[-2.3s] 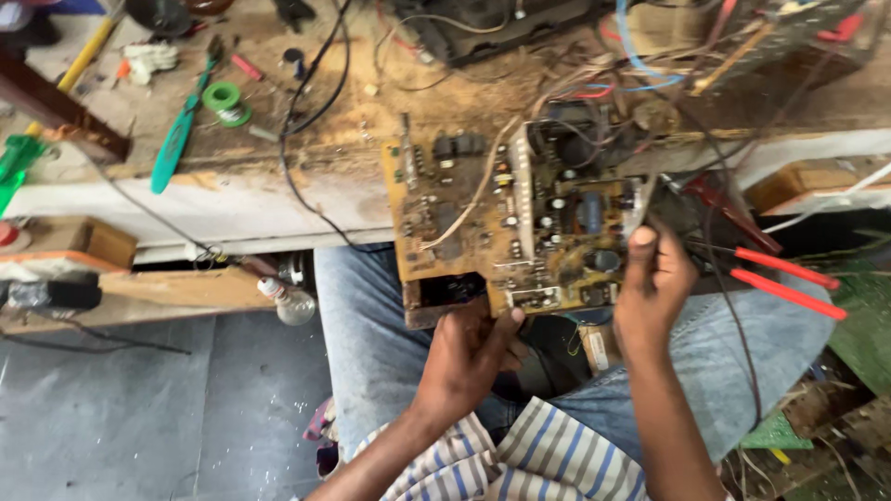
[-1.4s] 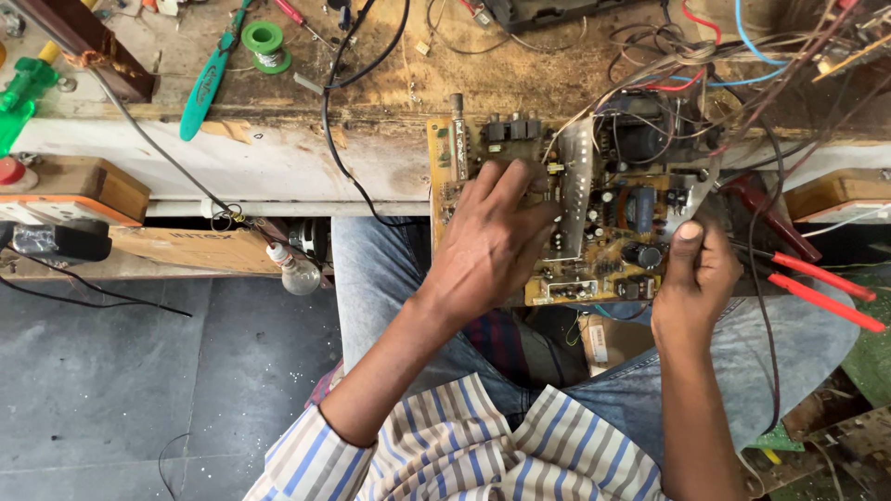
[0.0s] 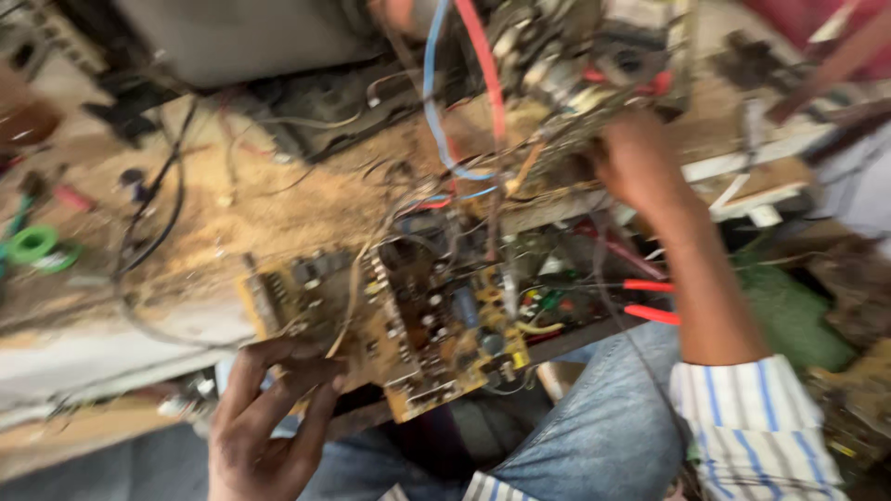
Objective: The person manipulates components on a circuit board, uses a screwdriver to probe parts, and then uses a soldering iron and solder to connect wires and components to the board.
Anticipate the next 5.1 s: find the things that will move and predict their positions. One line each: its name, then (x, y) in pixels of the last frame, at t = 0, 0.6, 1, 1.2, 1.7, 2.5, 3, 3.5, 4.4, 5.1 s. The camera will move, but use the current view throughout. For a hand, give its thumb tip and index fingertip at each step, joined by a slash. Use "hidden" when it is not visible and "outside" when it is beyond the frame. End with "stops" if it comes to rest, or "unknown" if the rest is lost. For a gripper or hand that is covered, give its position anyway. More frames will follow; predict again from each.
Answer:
yellow-brown circuit board: (390, 313) (371, 318) (371, 318) (371, 318) (371, 318) (383, 309) (390, 308) (402, 308) (393, 315) (388, 310)
left hand: (333, 380)/(337, 365) (405, 478)/(412, 459) (375, 458)/(382, 440) (386, 438)/(394, 430) (379, 397)/(392, 395) (368, 334)/(363, 332) (389, 326)/(369, 300) (396, 327)/(375, 301) (380, 325)/(388, 330) (380, 328)/(382, 318)
right hand: (599, 148)/(599, 132) (569, 120)/(565, 102) unknown

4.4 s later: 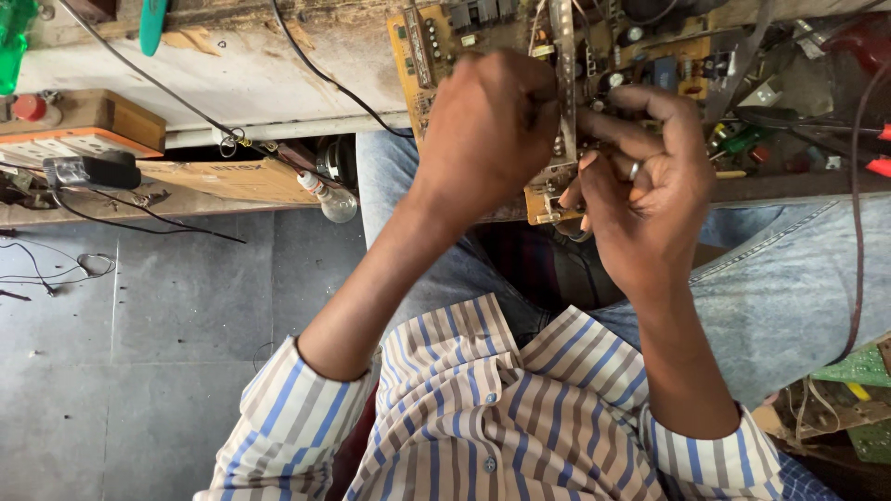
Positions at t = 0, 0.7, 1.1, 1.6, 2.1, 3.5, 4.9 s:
yellow-brown circuit board: (564, 86) (557, 83) (552, 85) (555, 80) (564, 78) (582, 69) (580, 68)
left hand: (544, 98)/(549, 109) (537, 110)/(544, 99) (537, 115)/(544, 102) (540, 111)/(537, 111) (548, 108)/(545, 96) (552, 103)/(549, 100) (556, 105)/(550, 105)
right hand: (586, 154)/(622, 109) (580, 156)/(614, 116) (575, 158)/(605, 115) (579, 152)/(609, 114) (584, 149)/(609, 113) (593, 151)/(605, 111) (604, 119)/(618, 53)

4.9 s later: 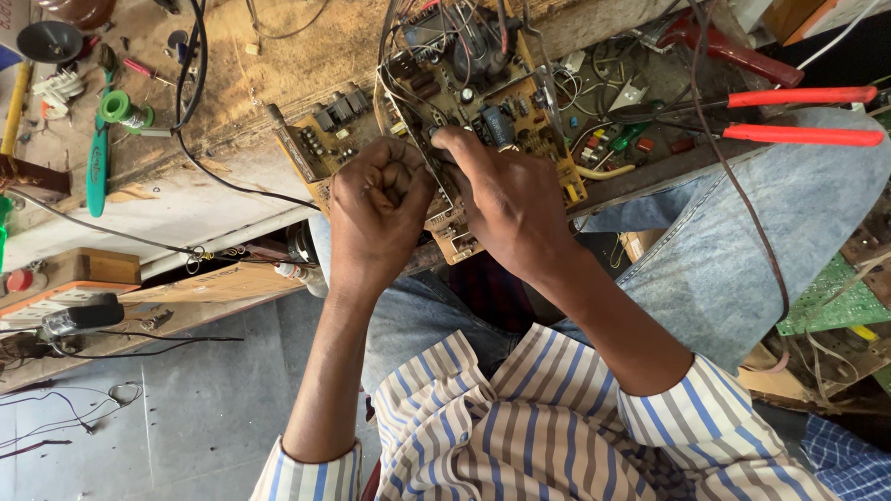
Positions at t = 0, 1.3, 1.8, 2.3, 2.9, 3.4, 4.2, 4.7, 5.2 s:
yellow-brown circuit board: (432, 136) (418, 142) (418, 143) (416, 140) (424, 152) (424, 153) (411, 145) stops
left hand: (424, 169)/(419, 171) (440, 208)/(425, 168) (448, 223)/(419, 163) (438, 220)/(414, 155) (454, 221)/(423, 160) stops
right hand: (470, 169)/(445, 123) (458, 164)/(429, 126) (451, 164)/(436, 133) (462, 169)/(432, 134) outside outside (460, 169)/(446, 153) (456, 169)/(436, 151) (447, 167)/(437, 153)

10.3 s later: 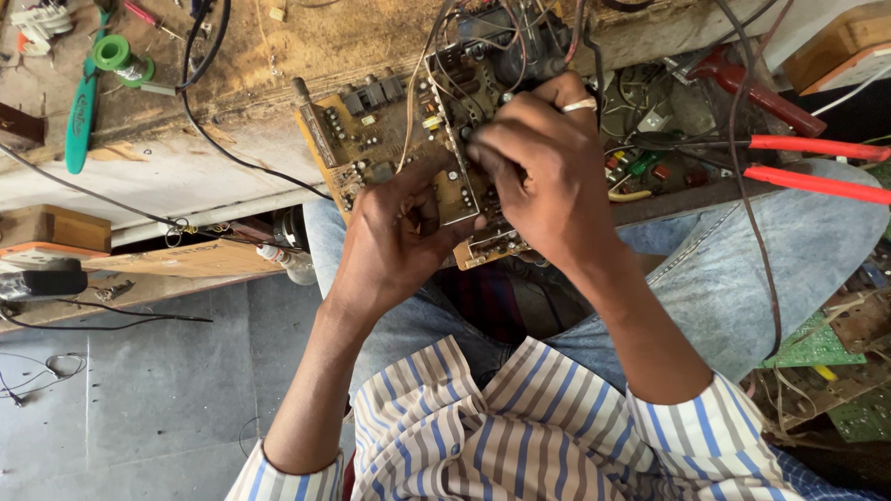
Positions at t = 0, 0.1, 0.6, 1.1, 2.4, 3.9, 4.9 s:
yellow-brown circuit board: (448, 142) (448, 140) (452, 144) (441, 136) (443, 161) (488, 133) (463, 158)
green-handled screwdriver with yellow shaft: outside outside outside outside outside outside (266, 256)
left hand: (476, 225)/(452, 155) (475, 227)/(451, 158) (477, 228)/(453, 155) (468, 221)/(445, 156) (461, 236)/(438, 163) outside (120, 323)/(122, 302)
right hand: (478, 155)/(476, 139) (477, 153)/(477, 138) (478, 157)/(481, 142) (476, 150)/(479, 137) (476, 177)/(467, 162) (532, 145)/(528, 132) (500, 179)/(491, 169)

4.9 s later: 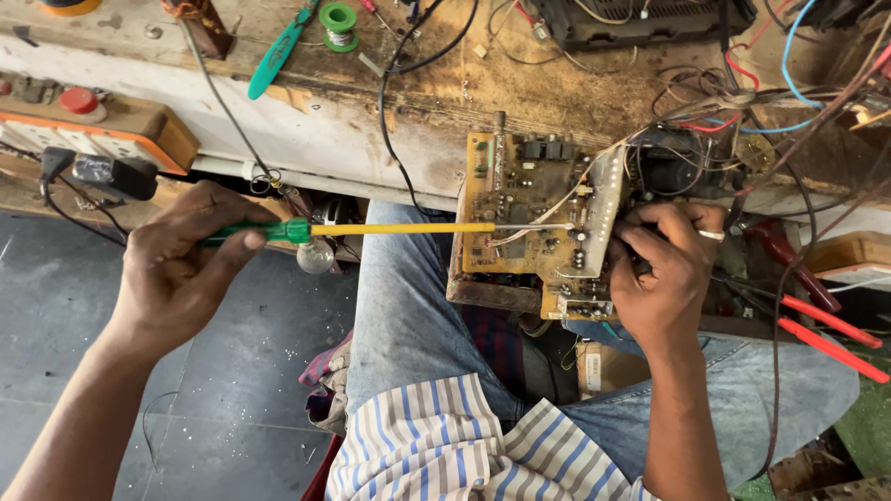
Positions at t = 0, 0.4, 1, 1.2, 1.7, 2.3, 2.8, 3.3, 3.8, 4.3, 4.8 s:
green-handled screwdriver with yellow shaft: (387, 228) (399, 222) (403, 210) (402, 208) (400, 202) (402, 191) (405, 201) (402, 190) (403, 190) (408, 208) (416, 216)
left hand: (259, 237)/(263, 218) (274, 226)/(284, 204) (283, 208)/(290, 188) (282, 206)/(291, 185) (281, 197)/(296, 181) (287, 174)/(301, 161) (300, 195)/(316, 174) (294, 174)/(308, 161) (296, 171)/(306, 160) (313, 189)/(312, 194) (327, 209)/(306, 214)

